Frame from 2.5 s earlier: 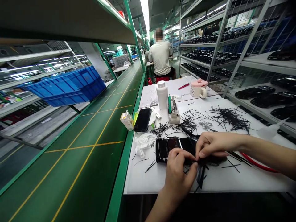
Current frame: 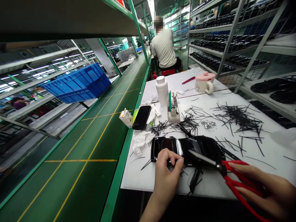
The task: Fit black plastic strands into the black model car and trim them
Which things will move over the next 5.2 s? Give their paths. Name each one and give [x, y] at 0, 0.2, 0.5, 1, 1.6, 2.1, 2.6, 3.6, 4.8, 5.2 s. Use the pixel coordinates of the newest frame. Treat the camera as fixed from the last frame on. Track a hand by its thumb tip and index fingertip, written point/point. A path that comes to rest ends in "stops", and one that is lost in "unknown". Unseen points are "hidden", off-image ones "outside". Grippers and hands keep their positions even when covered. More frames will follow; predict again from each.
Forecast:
translucent glue bottle: [286, 137] [286, 137] [286, 137] [251, 148] [199, 167] [195, 167] [190, 165] [291, 127] [275, 136] [275, 136]
black tweezers: [230, 154] [230, 154] [230, 154] [230, 154] [230, 154] [230, 154] [230, 154] [230, 154] [232, 150] [250, 138]
left hand: [179, 159]/[171, 167] [178, 158]/[171, 166] [174, 156]/[171, 165] [169, 162]/[168, 171] [170, 163]/[167, 172] [170, 164]/[167, 172] [170, 164]/[166, 172] [169, 160]/[166, 168] [170, 161]/[167, 169] [171, 162]/[169, 172]

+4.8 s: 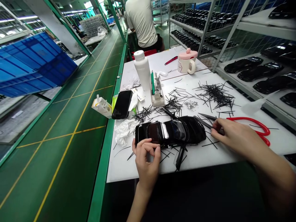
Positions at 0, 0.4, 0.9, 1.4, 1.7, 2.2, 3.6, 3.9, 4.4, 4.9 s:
black tweezers: [210, 126] [228, 113] [209, 144] [186, 142] [198, 135] [209, 135] [199, 144] stops
left hand: [155, 148]/[153, 156] [157, 149]/[156, 159] [163, 151]/[165, 162] [160, 151]/[161, 160] [164, 150]/[163, 158] [168, 149]/[164, 161] [166, 143]/[160, 139] stops
right hand: [211, 130]/[217, 131] [219, 124]/[227, 111] [197, 149]/[195, 146] [180, 148]/[179, 148] [186, 144]/[185, 140] [194, 140]/[195, 138] [193, 146]/[187, 149] [191, 146]/[186, 148] stops

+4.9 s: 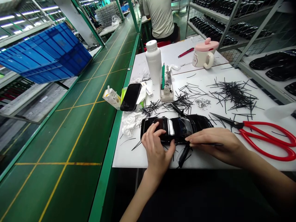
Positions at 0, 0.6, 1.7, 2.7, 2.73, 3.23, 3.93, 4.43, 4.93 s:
black model car: [176, 129] [176, 129] [171, 131] [169, 133] [169, 133] [170, 133] [168, 135] [169, 137] [167, 138]
black tweezers: [204, 144] [204, 145] [181, 145] [184, 145] [184, 145] [177, 145] [221, 123] [216, 133] [216, 133]
thin swab stick: hidden hidden hidden hidden hidden hidden hidden [164, 83] [169, 74]
left hand: [170, 139]/[165, 133] [170, 139]/[165, 134] [168, 140]/[162, 135] [169, 142]/[162, 135] [169, 141]/[162, 135] [168, 141]/[162, 135] [166, 142]/[162, 137] [164, 144]/[161, 138] [162, 145]/[161, 137]
right hand: [196, 145]/[191, 146] [195, 145]/[190, 146] [182, 143]/[177, 147] [185, 146]/[181, 145] [185, 146]/[181, 145] [181, 145]/[177, 146] [221, 126]/[231, 126] [163, 87]/[165, 84] [166, 64]/[175, 67]

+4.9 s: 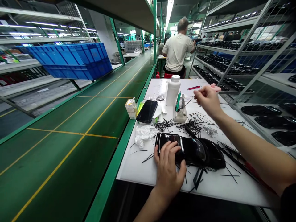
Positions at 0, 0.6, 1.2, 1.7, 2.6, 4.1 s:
thin swab stick: [191, 100] [207, 146] [204, 157] [201, 159] [188, 102] hidden
left hand: [180, 159]/[181, 150] [182, 157]/[183, 147] [182, 157]/[183, 148] [188, 164]/[184, 152] [182, 161]/[179, 149] [168, 171]/[174, 174]
right hand: [190, 93]/[197, 96] [223, 131]/[229, 139] [216, 155]/[220, 161] [211, 157]/[214, 161] [188, 102]/[192, 105] [200, 140]/[194, 132]

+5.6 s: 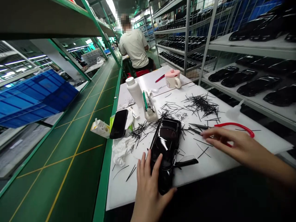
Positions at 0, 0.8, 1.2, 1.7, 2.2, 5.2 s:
black tweezers: [197, 131] [216, 119] [209, 139] [203, 144] [200, 145] hidden
left hand: [167, 184]/[160, 156] [165, 171]/[138, 150] [166, 169]/[138, 149] [167, 170]/[140, 150] [167, 172]/[141, 152] [175, 146]/[176, 144]
right hand: [208, 145]/[202, 142] [209, 131]/[204, 124] [191, 140]/[190, 139] [188, 143]/[186, 141] [187, 144]/[184, 143] unknown

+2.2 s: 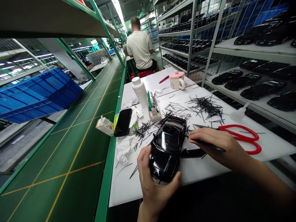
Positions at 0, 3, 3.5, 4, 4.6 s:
left hand: [173, 169]/[148, 148] [180, 144]/[181, 143] [178, 143]/[180, 143] [178, 143]/[181, 142] [177, 137]/[174, 133]

